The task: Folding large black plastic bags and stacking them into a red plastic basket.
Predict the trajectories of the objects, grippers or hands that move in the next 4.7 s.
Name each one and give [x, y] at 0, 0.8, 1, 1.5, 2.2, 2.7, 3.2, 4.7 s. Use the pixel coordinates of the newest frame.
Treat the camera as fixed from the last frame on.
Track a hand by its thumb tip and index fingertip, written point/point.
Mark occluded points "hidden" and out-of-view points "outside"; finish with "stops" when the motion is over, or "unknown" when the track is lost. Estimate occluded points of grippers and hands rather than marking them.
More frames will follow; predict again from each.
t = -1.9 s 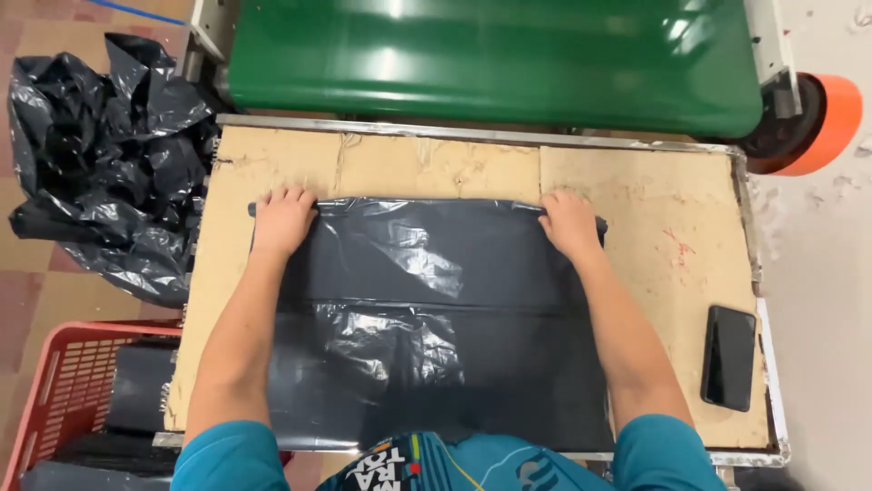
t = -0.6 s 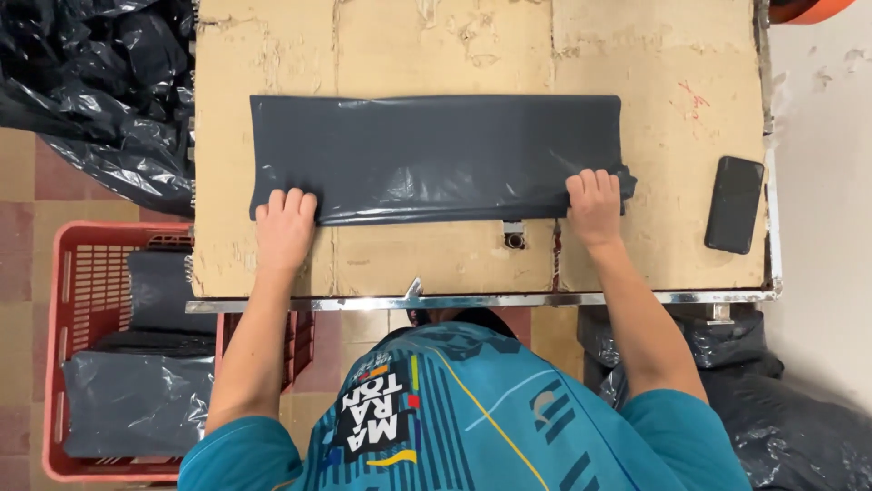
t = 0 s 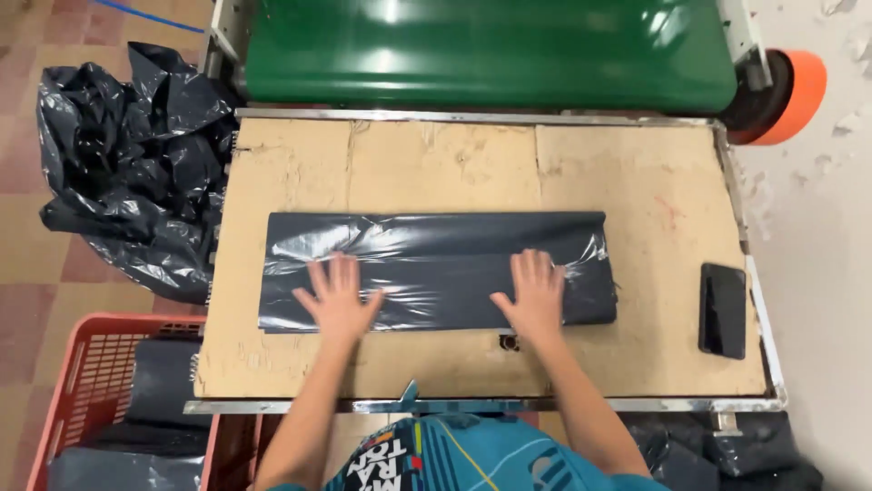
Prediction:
black plastic bag: [436, 271] [436, 260] [434, 261] [455, 316] [499, 302] [502, 282] [500, 305] [460, 223]
left hand: [380, 293]/[353, 261] [313, 258]/[277, 235] [346, 325]/[344, 294] [418, 321]/[413, 328] [427, 293]/[416, 295] [428, 278]/[414, 285] [441, 285]/[424, 294] [375, 214]/[360, 202]
right hand: [493, 291]/[515, 253] [556, 227]/[588, 203] [445, 304]/[437, 266] [433, 380]/[420, 366] [508, 371]/[509, 371] [450, 355]/[465, 299] [501, 75]/[508, 22] [484, 274]/[492, 272]

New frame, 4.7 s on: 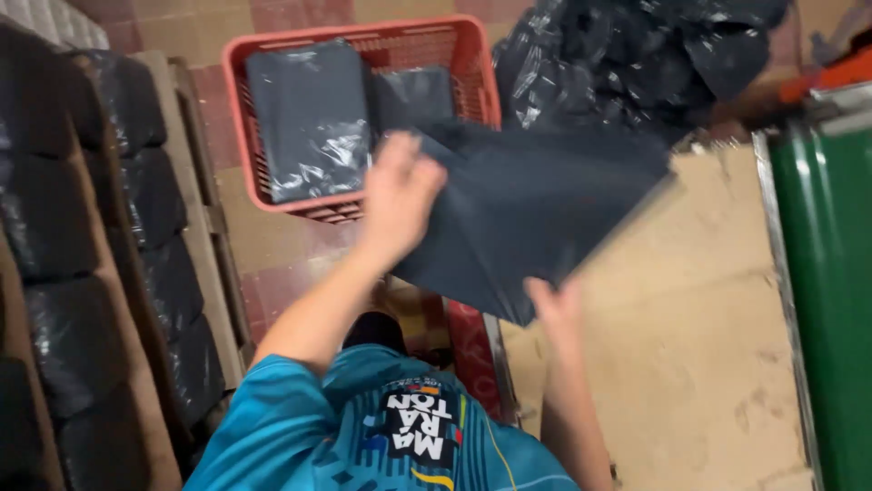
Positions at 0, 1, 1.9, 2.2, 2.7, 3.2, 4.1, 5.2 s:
black plastic bag: [518, 211] [259, 173] hidden hidden hidden hidden hidden outside
black plastic bag: outside outside outside outside outside outside [572, 17] [453, 315]
left hand: [436, 167]/[427, 148] [306, 167]/[262, 124] [457, 220]/[454, 203] [479, 229]/[470, 222] [483, 232]/[469, 230] [495, 198]/[486, 202] [566, 50]/[569, 66] [393, 461]/[392, 463]
right hand: [520, 272]/[529, 273] [319, 253]/[334, 211] [633, 303]/[649, 288] [642, 305]/[653, 292] [638, 302]/[655, 289] [635, 300]/[653, 290] [674, 258]/[679, 249] outside/[531, 481]

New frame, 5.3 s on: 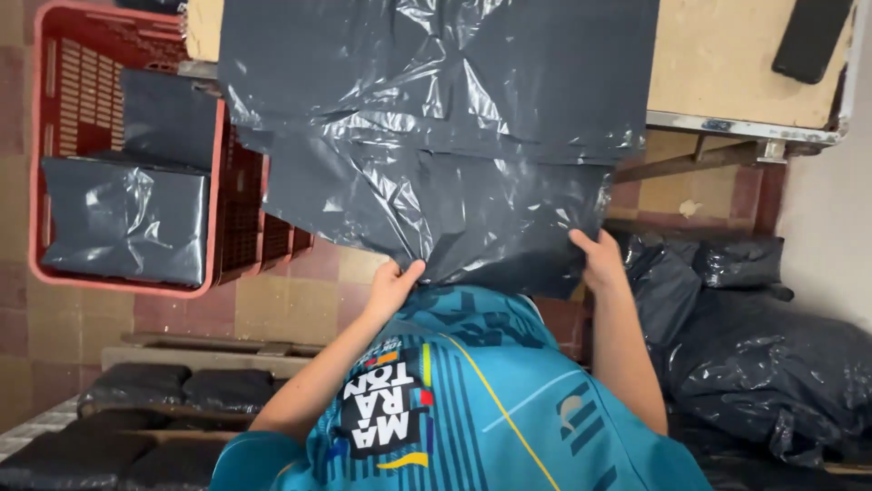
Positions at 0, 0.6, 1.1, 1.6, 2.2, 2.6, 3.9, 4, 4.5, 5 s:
black plastic bag: [433, 123] [437, 129] [438, 86] [438, 25] [464, 81] [458, 74] outside outside outside outside
left hand: [422, 265]/[419, 276] [283, 263]/[284, 267] [247, 96]/[246, 109] [245, 59]/[214, 80] [156, 194]/[152, 153] outside [267, 9]/[241, 20] [270, 13]/[227, 20] [255, 46]/[240, 54] [264, 51]/[268, 73]
right hand: [566, 228]/[573, 221] [572, 233]/[578, 226] [620, 149]/[614, 157] [626, 114]/[628, 130] [787, 227]/[797, 188] outside [676, 63]/[692, 69] [613, 65]/[645, 77] [634, 69]/[649, 69] [661, 83]/[687, 69]

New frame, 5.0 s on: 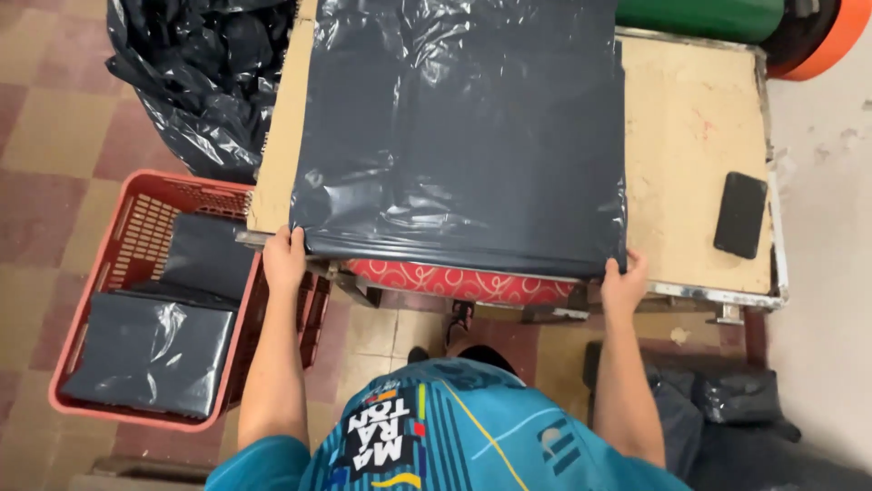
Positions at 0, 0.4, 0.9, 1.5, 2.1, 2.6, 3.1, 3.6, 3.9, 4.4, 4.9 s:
black plastic bag: [461, 136] [469, 101] [464, 97] [454, 65] [474, 51] [467, 89] [470, 68] [463, 113] [463, 139] [467, 140] [470, 112]
left hand: [297, 230]/[297, 244] [302, 217]/[273, 219] [442, 126]/[439, 91] [453, 44]/[444, 34] outside [459, 30]/[447, 0] [427, 21]/[433, 26] [311, 49]/[313, 58] [315, 104]/[297, 93] [392, 78]/[381, 50] unknown
right hand: [612, 259]/[632, 249] [608, 257]/[642, 255] [507, 115]/[510, 92] outside [596, 74]/[597, 66] [593, 3]/[610, 19] [586, 14]/outside [610, 85]/[596, 96] [621, 143]/[590, 131] [542, 103]/[551, 71] [651, 29]/[660, 35]

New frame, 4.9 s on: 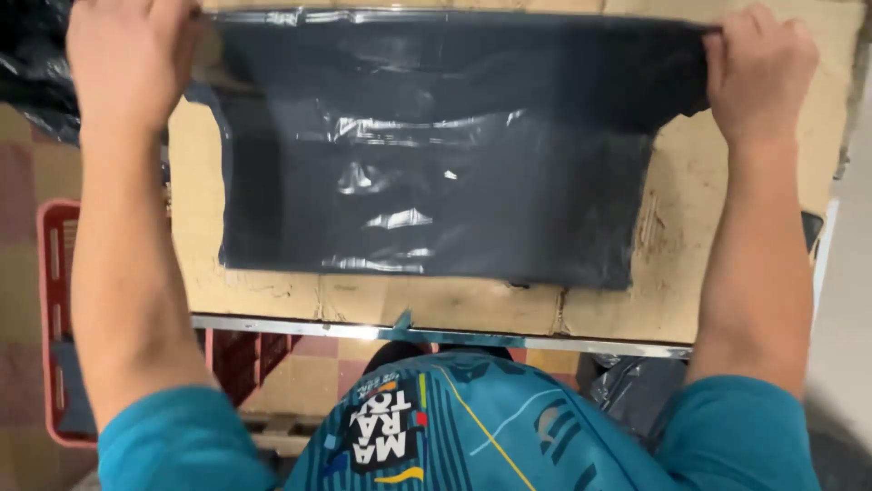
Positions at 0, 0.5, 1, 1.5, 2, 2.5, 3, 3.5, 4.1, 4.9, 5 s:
black plastic bag: [433, 147] [431, 192] [435, 189] [432, 181] [441, 242] [505, 197] [506, 211] [633, 248] [204, 103] [203, 130] [198, 131]
right hand: [711, 33]/[724, 43] [580, 280]/[583, 262] [470, 190]/[501, 144] [453, 249]/[464, 211] [438, 314]/[437, 299] [491, 289]/[496, 277] [558, 255]/[577, 247] [601, 288]/[621, 274] [302, 133]/[314, 110] [224, 221]/[213, 149] [218, 216]/[211, 147]

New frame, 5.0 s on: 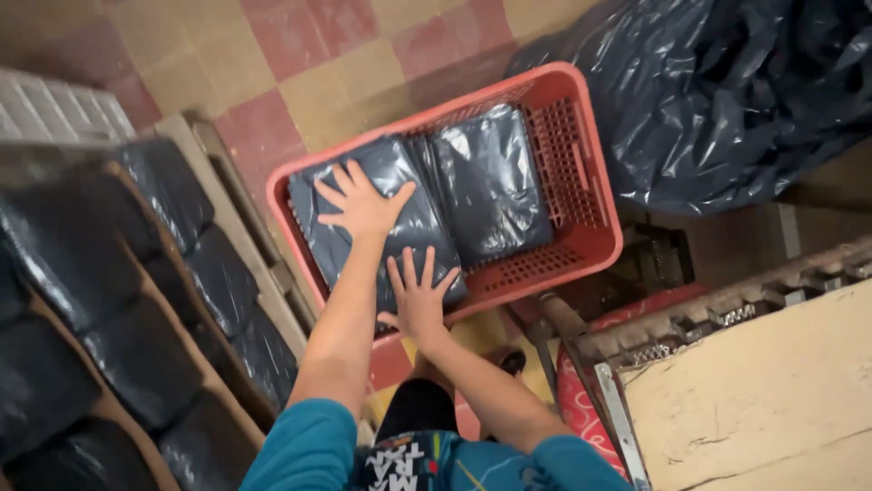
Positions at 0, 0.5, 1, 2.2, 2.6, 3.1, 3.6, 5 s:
black plastic bag: [371, 232] [303, 341] hidden hidden hidden hidden hidden hidden
left hand: [411, 188]/[350, 165] [272, 304]/[247, 304] [460, 372]/[441, 344] [544, 285]/[530, 266] [529, 277]/[516, 268] [633, 216]/[625, 216] [729, 28]/[726, 52] [577, 324]/[552, 372]
right hand: [380, 321]/[389, 262] [370, 423]/[359, 386] [648, 407]/[654, 382] [817, 336]/[841, 318] [804, 319]/[838, 296] [799, 325]/[836, 303] [796, 324]/[835, 303] outside

